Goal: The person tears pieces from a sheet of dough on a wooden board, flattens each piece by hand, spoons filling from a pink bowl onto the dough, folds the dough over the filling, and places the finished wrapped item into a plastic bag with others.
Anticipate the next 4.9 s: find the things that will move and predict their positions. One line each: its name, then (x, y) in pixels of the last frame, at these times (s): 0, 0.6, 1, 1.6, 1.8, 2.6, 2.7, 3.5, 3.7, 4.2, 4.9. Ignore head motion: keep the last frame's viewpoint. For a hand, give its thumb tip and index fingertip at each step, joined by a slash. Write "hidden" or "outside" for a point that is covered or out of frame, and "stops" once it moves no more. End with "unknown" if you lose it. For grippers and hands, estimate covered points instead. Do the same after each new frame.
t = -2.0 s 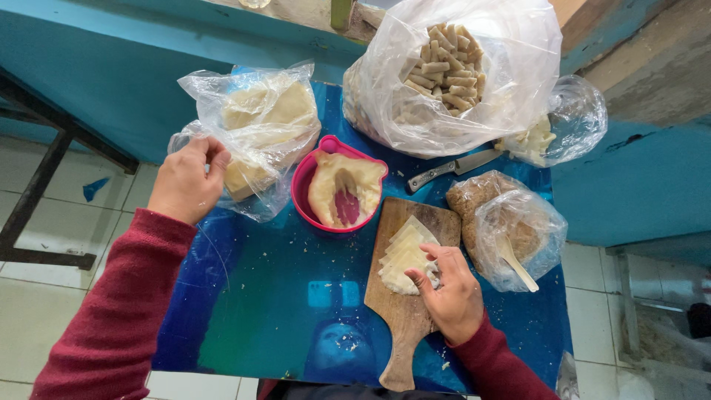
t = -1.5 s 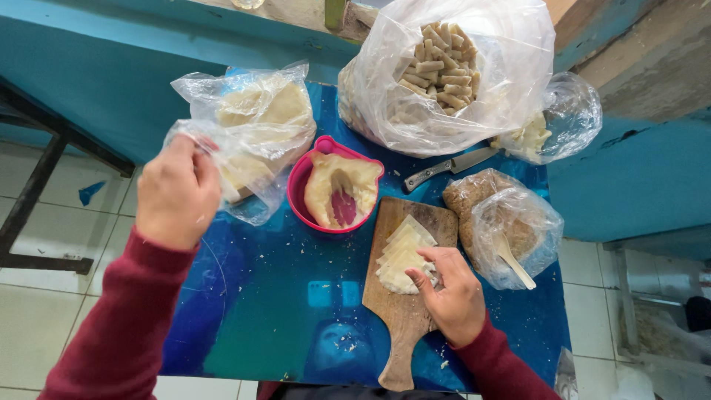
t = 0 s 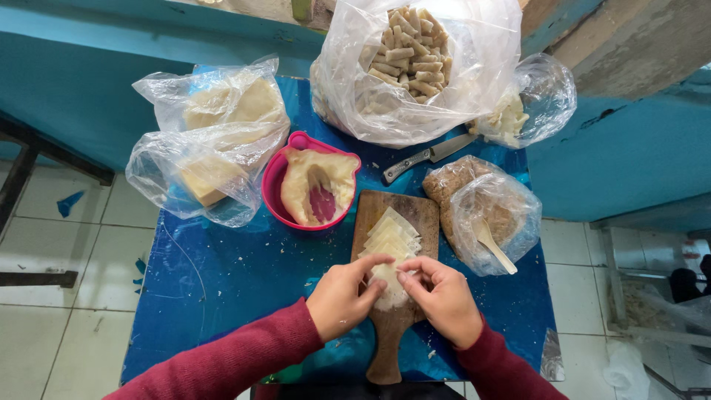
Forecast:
small stack of dough wrappers: hidden hidden hidden hidden hidden hidden hidden (362, 280) (372, 287) (391, 293) (395, 302)
left hand: (383, 285)/(389, 258) (377, 284)/(371, 256) (195, 201)/(203, 195) (200, 179)/(201, 177) (204, 182)/(202, 178) (176, 152)/(187, 143) (174, 148)/(182, 142) (339, 277)/(349, 264) (354, 287)/(364, 268) (369, 302)/(373, 296) (371, 324)/(370, 326)
right hand: (402, 277)/(399, 272) (400, 273)/(408, 258) (414, 265)/(431, 241) (407, 271)/(419, 244) (407, 273)/(419, 244) (407, 272)/(414, 246) (406, 272)/(414, 246) (371, 287)/(365, 262) (385, 289)/(379, 267) (393, 296)/(391, 273) (410, 289)/(406, 288)

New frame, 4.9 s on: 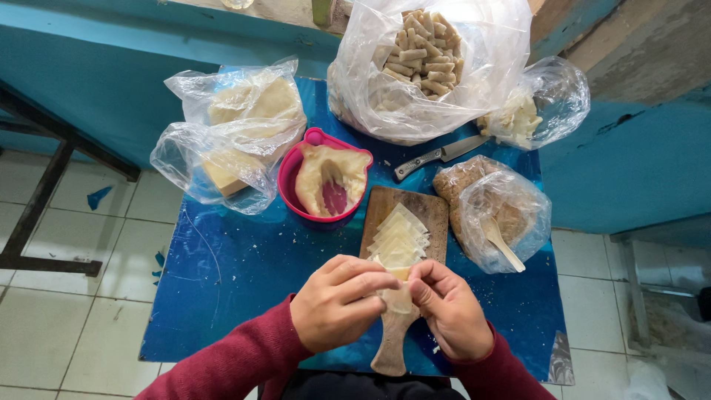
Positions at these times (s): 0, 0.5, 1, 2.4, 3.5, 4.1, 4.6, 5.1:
small stack of dough wrappers: (400, 289) (437, 310) (436, 301) (446, 296) (439, 331) (430, 289) (430, 290) (466, 319)
left hand: (376, 307)/(374, 307) (379, 293)/(372, 266) (386, 283)/(395, 243) (389, 275)/(399, 260) (417, 328)/(414, 317) (378, 274)/(371, 267) stops
right hand: (416, 280)/(412, 279) (444, 276)/(433, 271) (413, 287)/(416, 283) (457, 265)/(445, 256) (430, 322)/(417, 304) (409, 276)/(416, 272) (412, 283)/(417, 278) (442, 301)/(443, 297)

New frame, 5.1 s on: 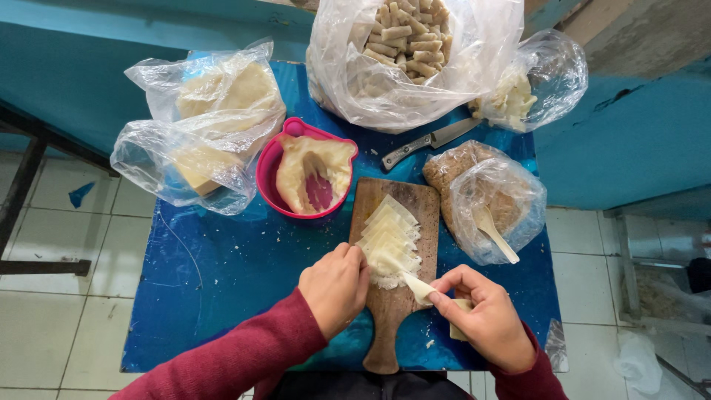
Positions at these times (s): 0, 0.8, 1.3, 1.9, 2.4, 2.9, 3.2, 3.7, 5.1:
small stack of dough wrappers: (459, 316) (444, 322) (428, 287) (431, 284) (436, 291) (436, 295) (439, 294) (434, 289) (402, 279)
left hand: (366, 269)/(358, 266) (403, 293)/(411, 288) (379, 278)/(378, 256) (376, 290)/(369, 277) (364, 302)/(370, 293) (364, 298)/(369, 289) (355, 298)/(369, 289) (370, 304)/(379, 287) (388, 289)/(401, 274)
right hand: (433, 298)/(435, 293) (419, 296)/(420, 290) (404, 271)/(409, 268) (409, 273)/(419, 266) (414, 282)/(421, 279) (413, 287)/(422, 284) (417, 282)/(423, 278) (416, 279)/(421, 277) (404, 308)/(411, 288)

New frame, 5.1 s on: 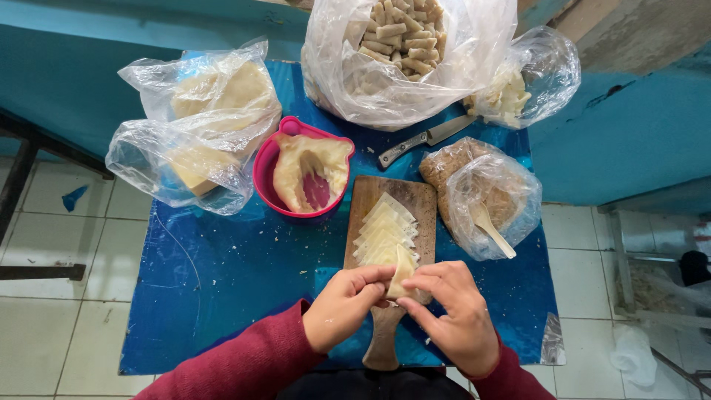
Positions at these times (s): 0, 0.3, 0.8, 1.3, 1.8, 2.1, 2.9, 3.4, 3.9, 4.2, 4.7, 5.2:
small stack of dough wrappers: (401, 276) (399, 276) (400, 276) (379, 282) (314, 275) (312, 276) (370, 295) (372, 295) (379, 285) (339, 285) (332, 280) (360, 287)
left hand: (387, 286)/(400, 271) (391, 290)/(398, 270) (393, 300)/(396, 268) (352, 297)/(362, 286) (295, 281)/(309, 268) (293, 280)/(307, 268) (360, 305)/(357, 293) (374, 311)/(362, 298) (329, 282)/(344, 281) (323, 276)/(325, 277) (325, 278)/(325, 254) (349, 288)/(343, 250)
right hand: (403, 303)/(410, 283) (408, 297)/(406, 283) (406, 295)/(406, 292) (457, 262)/(442, 251) (395, 290)/(398, 283) (383, 300)/(386, 291) (369, 313)/(374, 294) (384, 307)/(379, 302) (438, 273)/(419, 258) (436, 278)/(439, 264) (390, 312)/(386, 295) (393, 320)/(403, 289)

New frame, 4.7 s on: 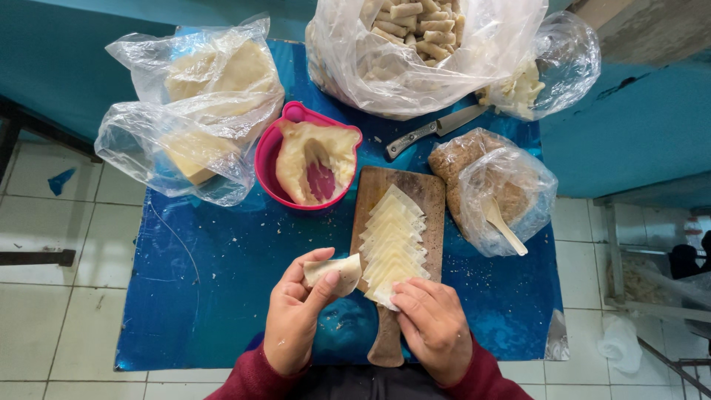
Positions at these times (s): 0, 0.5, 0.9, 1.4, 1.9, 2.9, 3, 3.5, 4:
small stack of dough wrappers: (336, 274) (366, 283) (394, 301) stops
left hand: (332, 275)/(330, 249) (358, 287)/(351, 246) (386, 308)/(376, 255) (385, 313)/(377, 264) (382, 311)/(375, 263) (176, 198)/(142, 155) (156, 159)/(133, 109) (226, 248)/(214, 227) (382, 294)/(373, 242)
right hand: (399, 310)/(396, 294) (403, 320)/(413, 288) (415, 308)/(412, 297) (412, 299)/(415, 291) (413, 302)/(424, 281) (308, 228)/(306, 153) (309, 225)/(310, 163) (362, 251)/(352, 223) (444, 298)/(403, 285)

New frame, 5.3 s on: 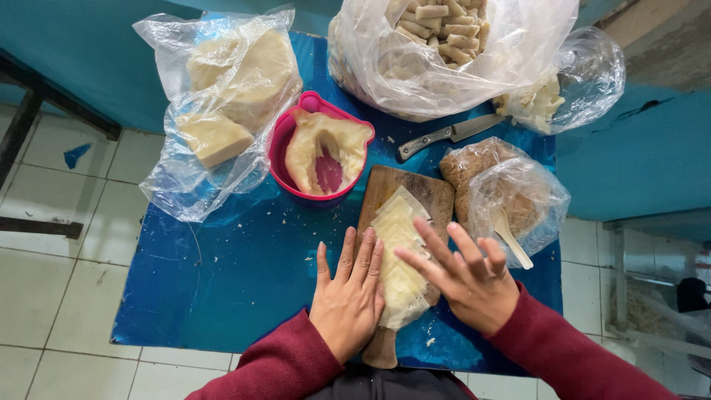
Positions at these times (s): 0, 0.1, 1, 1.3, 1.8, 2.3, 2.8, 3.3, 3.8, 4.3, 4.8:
left hand: (381, 291)/(377, 240) (379, 291)/(376, 239) (372, 276)/(365, 227) (372, 253)/(374, 204) (367, 253)/(371, 204) (363, 251)/(369, 202) (364, 255)/(365, 207) stops
right hand: (446, 262)/(401, 243) (432, 282)/(397, 264) (448, 263)/(403, 231) (424, 267)/(383, 242) (437, 259)/(386, 241) (428, 215)/(390, 191) (350, 172)/(327, 149) (344, 171)/(333, 168) (336, 170)/(322, 164) (425, 226)/(378, 214) (425, 243)/(384, 218)

